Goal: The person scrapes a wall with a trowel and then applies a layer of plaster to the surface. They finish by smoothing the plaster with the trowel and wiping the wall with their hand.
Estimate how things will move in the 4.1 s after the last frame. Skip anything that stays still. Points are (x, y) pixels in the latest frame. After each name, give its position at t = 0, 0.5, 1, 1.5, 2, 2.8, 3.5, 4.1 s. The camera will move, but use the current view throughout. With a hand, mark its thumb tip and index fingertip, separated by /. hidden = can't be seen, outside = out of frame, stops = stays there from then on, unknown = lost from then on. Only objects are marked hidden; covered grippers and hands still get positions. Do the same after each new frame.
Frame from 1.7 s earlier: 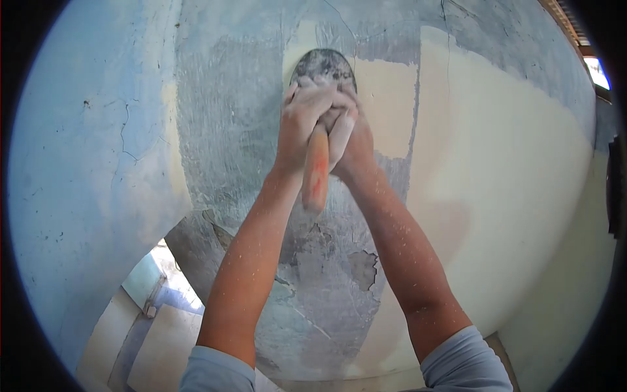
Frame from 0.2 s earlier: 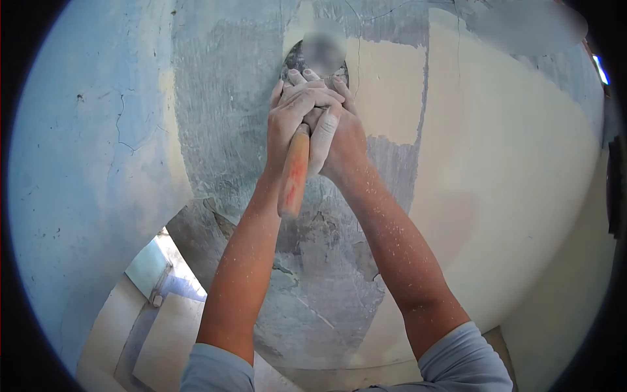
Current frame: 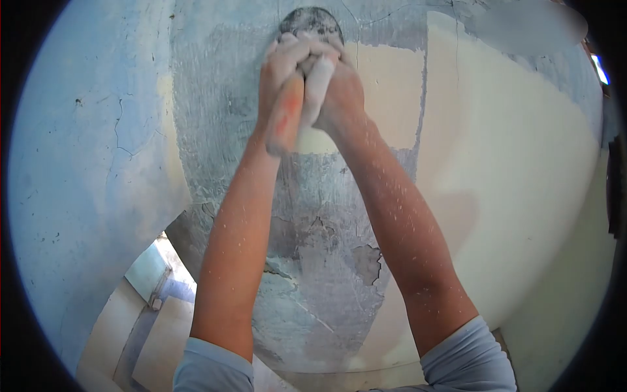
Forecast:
oval metal trowel with wooden handle: (301, 71) (297, 81) (296, 114) (290, 96) (283, 68) (270, 67) (264, 84) (252, 88)
left hand: (327, 69)/(331, 64) (324, 76)/(326, 71) (319, 107)/(320, 100) (313, 83)/(315, 80) (307, 62)/(312, 60) (295, 70)/(301, 66) (286, 73)/(293, 71) (272, 76)/(284, 71)
right hand: (289, 98)/(285, 63) (280, 98)/(275, 58) (280, 128)/(276, 85) (273, 109)/(269, 69) (268, 88)/(265, 50) (261, 90)/(257, 55) (253, 95)/(247, 59) (248, 103)/(244, 76)

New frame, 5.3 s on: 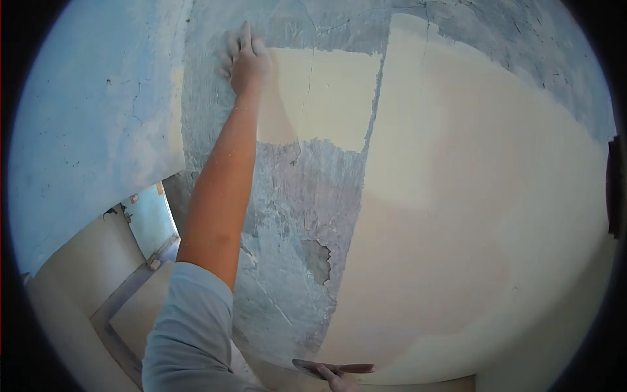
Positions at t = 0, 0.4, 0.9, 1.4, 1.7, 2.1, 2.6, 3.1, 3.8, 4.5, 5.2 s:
oval metal trowel with wooden handle: (331, 368) (347, 357) (353, 356) (362, 368) (372, 358) (382, 362) (363, 332) (339, 240) (342, 226) (344, 239) (346, 215)
left hand: (296, 42)/(273, 22) (322, 38)/(299, 15) (378, 154)/(389, 116) (279, 361)/(275, 359) (296, 347)/(294, 339) outside/(321, 390) (345, 371)/(337, 313) (370, 268)/(373, 227) (370, 237)/(360, 240) (376, 249)/(365, 249) (372, 223)/(365, 225)
right hand: (328, 353)/(320, 350) (342, 352)/(331, 349) (345, 348)/(330, 346) (371, 356)/(351, 348) (384, 353)/(366, 340) (391, 356)/(371, 346) (355, 325)/(353, 305) (321, 230)/(337, 193) (331, 213)/(349, 179) (332, 220)/(349, 189) (333, 203)/(350, 164)

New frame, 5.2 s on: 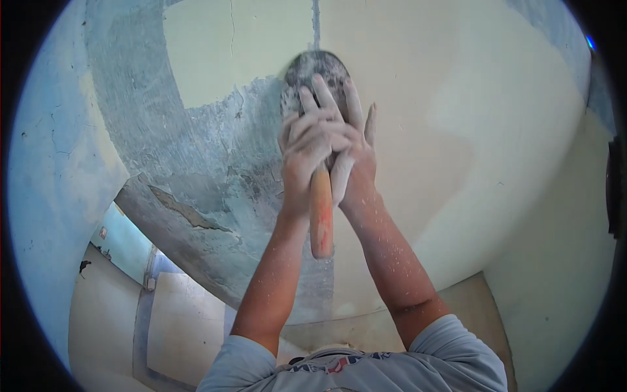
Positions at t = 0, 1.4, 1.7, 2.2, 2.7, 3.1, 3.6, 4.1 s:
oval metal trowel with wooden handle: (319, 149) (310, 180) (306, 152) (308, 176) (306, 183) (303, 181) (303, 180) (300, 173)
left hand: (353, 148)/(345, 153) (342, 182)/(333, 192) (344, 152)/(332, 162) (341, 178)/(333, 186) (336, 182)/(331, 190) (335, 172)/(325, 179) (333, 161)/(325, 168) (334, 165)/(329, 159)
right hand: (299, 141)/(304, 91) (291, 174)/(295, 128) (286, 147)/(293, 96) (290, 172)/(295, 125) (287, 176)/(294, 129) (283, 172)/(291, 131) (284, 173)/(290, 133) (283, 169)/(289, 120)

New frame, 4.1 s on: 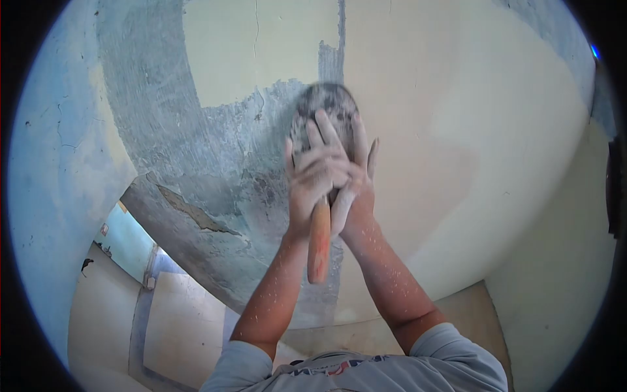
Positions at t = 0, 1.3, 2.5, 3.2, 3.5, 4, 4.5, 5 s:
oval metal trowel with wooden handle: (322, 178) (321, 193) (316, 155) (315, 168) (312, 162) (312, 165) stops
left hand: (358, 172)/(353, 166) (349, 195)/(343, 203) (349, 152)/(341, 159) (348, 167)/(337, 180) (348, 161)/(340, 169) (347, 163)/(337, 174) (344, 167)/(334, 180) (344, 168)/(336, 177)
right hand: (303, 174)/(312, 125) (304, 188)/(309, 142) (298, 146)/(301, 99) (297, 161)/(299, 117) (294, 154)/(298, 107) (294, 158)/(296, 109) stops

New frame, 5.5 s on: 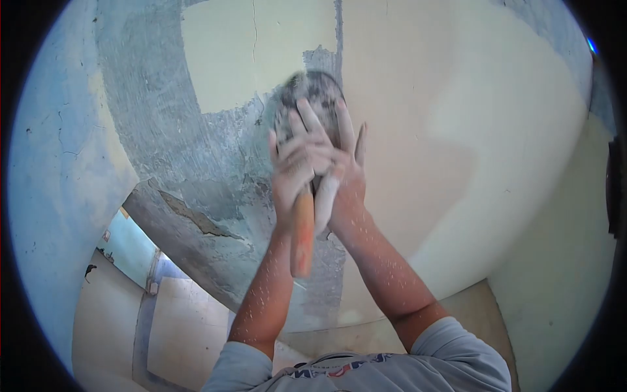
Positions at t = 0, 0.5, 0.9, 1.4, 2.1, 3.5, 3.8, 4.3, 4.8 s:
oval metal trowel with wooden handle: (307, 170) (305, 167) (305, 193) (307, 187) (306, 153) (297, 175) (298, 188) (294, 187) (291, 187)
left hand: (335, 166)/(332, 176) (336, 164)/(331, 173) (335, 197)/(332, 200) (331, 181)/(333, 171) (334, 151)/(336, 142) (327, 169)/(320, 173) (327, 181)/(320, 189) (314, 174)/(307, 180) (322, 178)/(314, 181)
right hand: (289, 162)/(293, 114) (286, 160)/(289, 113) (289, 187)/(292, 144) (285, 184)/(279, 136) (281, 154)/(274, 108) (276, 165)/(273, 126) (275, 180)/(271, 141) stops

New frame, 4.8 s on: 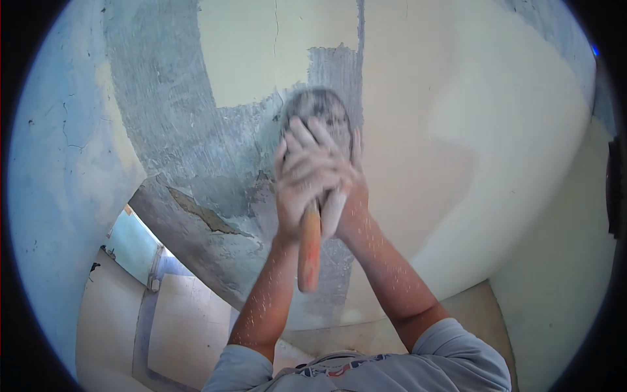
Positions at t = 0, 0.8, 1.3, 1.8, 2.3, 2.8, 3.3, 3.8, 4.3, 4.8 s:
oval metal trowel with wooden handle: (313, 184) (311, 150) (307, 152) (312, 146) (318, 143) (327, 156) (334, 169) (344, 175) (355, 163) (361, 156)
left hand: (345, 176)/(337, 179) (344, 145)/(339, 153) (341, 143)/(336, 147) (342, 134)/(335, 141) (349, 135)/(343, 142) (355, 149)/(348, 154) (359, 167)/(353, 171) (369, 178)/(365, 182) (387, 171)/(378, 172) (393, 156)/(384, 158)
right hand: (292, 178)/(287, 136) (288, 141)/(281, 97) (285, 142)/(278, 103) (293, 141)/(286, 97) (300, 140)/(292, 97) (309, 153)/(302, 110) (308, 164)/(305, 124) (321, 171)/(317, 133) (330, 157)/(326, 117) (337, 151)/(331, 108)

